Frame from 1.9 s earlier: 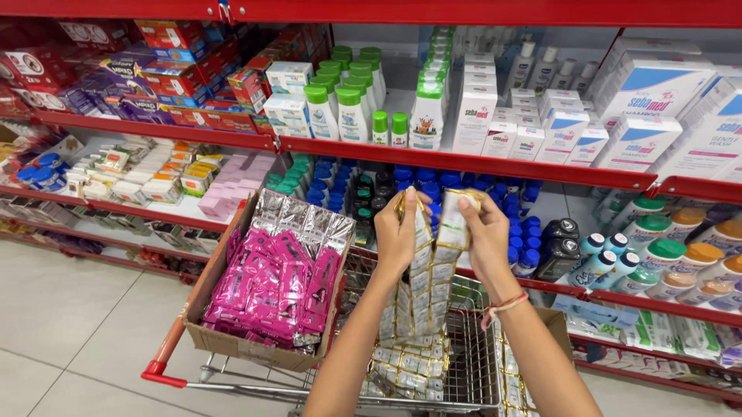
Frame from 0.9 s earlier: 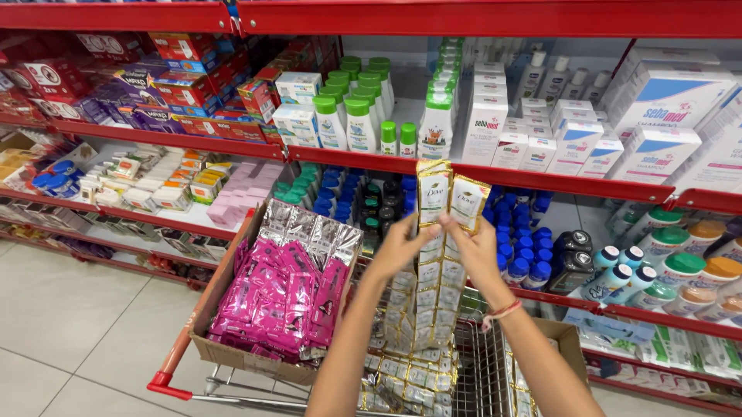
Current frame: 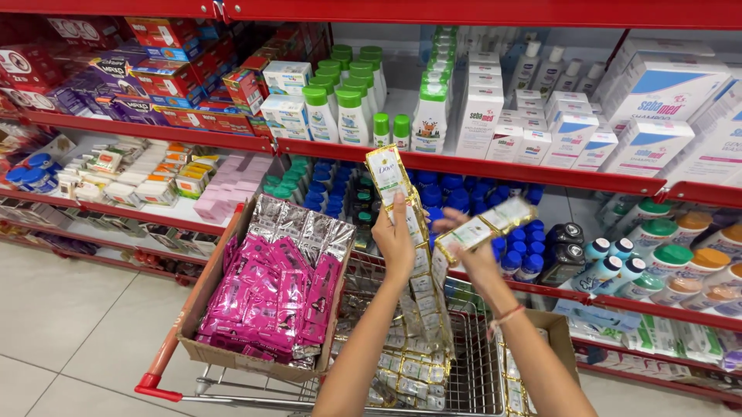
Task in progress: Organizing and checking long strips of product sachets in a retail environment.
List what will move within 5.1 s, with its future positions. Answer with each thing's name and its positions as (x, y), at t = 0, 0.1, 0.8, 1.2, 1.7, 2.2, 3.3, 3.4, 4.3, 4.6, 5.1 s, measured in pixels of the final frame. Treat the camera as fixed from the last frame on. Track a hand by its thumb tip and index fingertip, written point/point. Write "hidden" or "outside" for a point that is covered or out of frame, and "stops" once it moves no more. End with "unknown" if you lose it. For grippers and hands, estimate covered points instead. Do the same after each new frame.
single Dove sachet strip: (454, 246) (448, 259) (451, 264) (451, 286) (453, 300) (449, 308) (447, 327) (448, 328) (454, 334) (464, 352) (458, 353)
left hand: (398, 198)/(408, 199) (401, 195)/(407, 195) (391, 194)/(393, 188) (382, 186)/(385, 179) (382, 185)/(392, 181) (393, 181)/(397, 172) (379, 161)/(392, 155) (375, 161)/(391, 159) (382, 162)/(398, 160) (372, 159)/(391, 159) (365, 153)/(382, 150)
right hand: (444, 246)/(447, 217) (425, 270)/(429, 242) (438, 270)/(451, 247) (465, 267)/(467, 254) (454, 283)/(462, 271) (447, 286)/(440, 290) (439, 334)/(437, 326) (440, 329)/(439, 332) (447, 333)/(447, 333) (468, 339)/(462, 342) (453, 352)/(460, 350)

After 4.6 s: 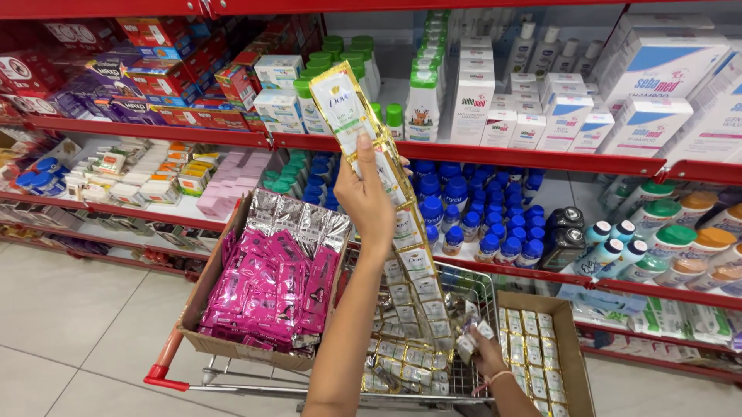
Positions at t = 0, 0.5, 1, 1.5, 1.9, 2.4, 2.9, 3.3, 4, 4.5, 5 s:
white and gold Dove sachet strip bundle: (402, 218) (395, 211) (393, 211) (417, 230) (435, 232) (443, 256) (453, 265) (448, 257) (427, 260) (413, 243) (395, 233)
single Dove sachet strip: (468, 334) (463, 335) (451, 330) hidden hidden hidden hidden hidden hidden hidden hidden
single Dove sachet strip: hidden hidden hidden hidden hidden (473, 238) (492, 253) (489, 246) (471, 253) (461, 261) (455, 279)
left hand: (363, 141)/(383, 140) (355, 134)/(373, 131) (353, 128)/(372, 125) (404, 158)/(418, 165) (443, 192)/(442, 178) (449, 223)/(456, 212) (467, 224)/(462, 214) (454, 214)/(451, 209) (429, 204)/(427, 200) (406, 186)/(400, 176) (378, 178)/(371, 167)
right hand: (472, 321)/(467, 324) (458, 334)/(465, 332) (445, 346)/(451, 336) (462, 276)/(463, 278) (463, 194)/(462, 174) (477, 199)/(481, 186) (498, 200)/(507, 182) (512, 191)/(511, 178) (455, 244)/(457, 223) (442, 284)/(456, 214) (491, 262)/(472, 234)

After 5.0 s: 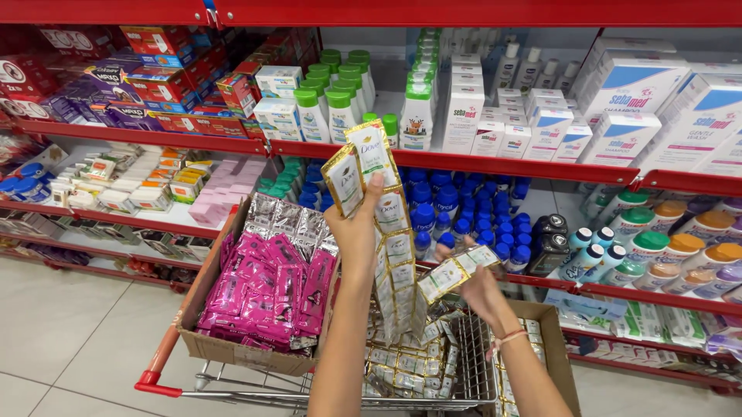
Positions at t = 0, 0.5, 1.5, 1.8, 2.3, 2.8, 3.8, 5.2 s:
white and gold Dove sachet strip bundle: (392, 232) (392, 227) (398, 235) (388, 230) (390, 230) (374, 224) (333, 208) (416, 253)
single Dove sachet strip: (446, 280) (433, 299) (429, 322) (438, 327) (439, 320) (445, 317) (450, 338) hidden
left hand: (378, 180)/(370, 170) (380, 178)/(372, 167) (391, 187)/(382, 176) (377, 179)/(369, 171) (383, 187)/(370, 172) (363, 166)/(352, 152) (296, 123)/(288, 112) (404, 201)/(422, 206)
right hand: (480, 263)/(462, 238) (434, 277)/(426, 280) (431, 300)/(424, 299) (450, 302)/(442, 306) (440, 301)/(439, 304) (433, 309)/(434, 308) (469, 340)/(462, 355) (447, 202)/(443, 201)

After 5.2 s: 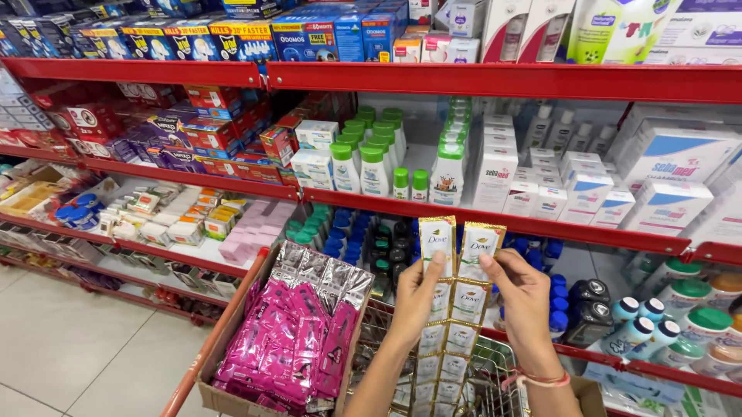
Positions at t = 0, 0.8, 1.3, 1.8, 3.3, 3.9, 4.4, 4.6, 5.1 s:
white and gold Dove sachet strip bundle: (450, 313) (457, 323) (465, 350) (451, 367) (456, 366) (458, 376) (448, 389) (452, 392) (457, 382)
left hand: (439, 258)/(457, 264) (432, 267)/(445, 273) (452, 320)/(454, 323) (425, 298)/(428, 291) (447, 326)/(449, 323) (447, 337)/(460, 332) (448, 333)/(454, 341) (447, 356)/(451, 364) (441, 338)/(448, 345)
right hand: (483, 262)/(479, 261) (451, 335)/(459, 312) (478, 328)/(485, 314) (452, 362)/(453, 340) (464, 363)/(468, 338) (467, 349)/(465, 344) (455, 372)/(469, 345) (466, 363)/(476, 342) (472, 357)/(468, 362)

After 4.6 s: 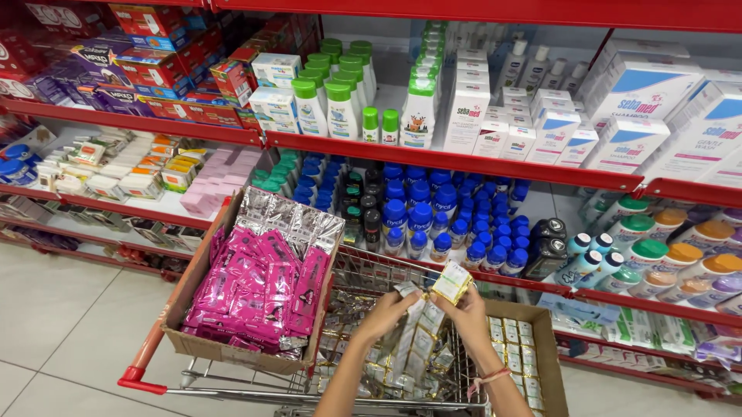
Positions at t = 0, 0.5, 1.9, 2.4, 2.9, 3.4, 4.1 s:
white and gold Dove sachet strip bundle: (422, 327) (427, 317) (421, 318) (427, 322) (426, 317) (434, 321) (445, 326)
left hand: (418, 295)/(422, 301) (412, 279)/(419, 284) (420, 293)/(421, 283) (423, 311)/(416, 308) (420, 307)/(417, 302) (426, 296)/(424, 302) (397, 306)/(393, 294)
right hand: (436, 300)/(446, 281) (441, 294)/(438, 299) (425, 331)/(438, 289) (431, 319)/(437, 303) (437, 312)/(439, 311) (441, 301)/(437, 305) (487, 299)/(490, 295)

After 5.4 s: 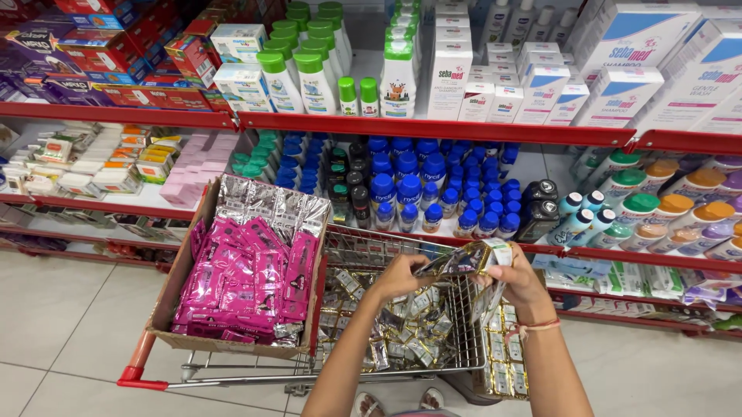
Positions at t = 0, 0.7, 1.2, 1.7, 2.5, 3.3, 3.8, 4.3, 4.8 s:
white and gold Dove sachet strip bundle: (466, 264) (441, 266) (436, 249) (445, 260) (461, 264) (420, 266) (434, 245) (411, 240) (420, 259)
left hand: (431, 284)/(428, 278) (442, 277)/(446, 240) (421, 268)/(422, 247) (447, 294)/(450, 243) (414, 296)/(405, 273) (369, 282)/(360, 263) (425, 239)/(428, 220) (363, 210)/(365, 196) (348, 246)/(353, 236)
right hand: (491, 272)/(479, 266) (436, 292)/(439, 250) (447, 263)/(446, 231) (443, 266)/(444, 231) (518, 230)/(528, 213) (466, 266)/(466, 237) (432, 289)/(448, 237) (442, 294)/(443, 271) (486, 285)/(485, 255)

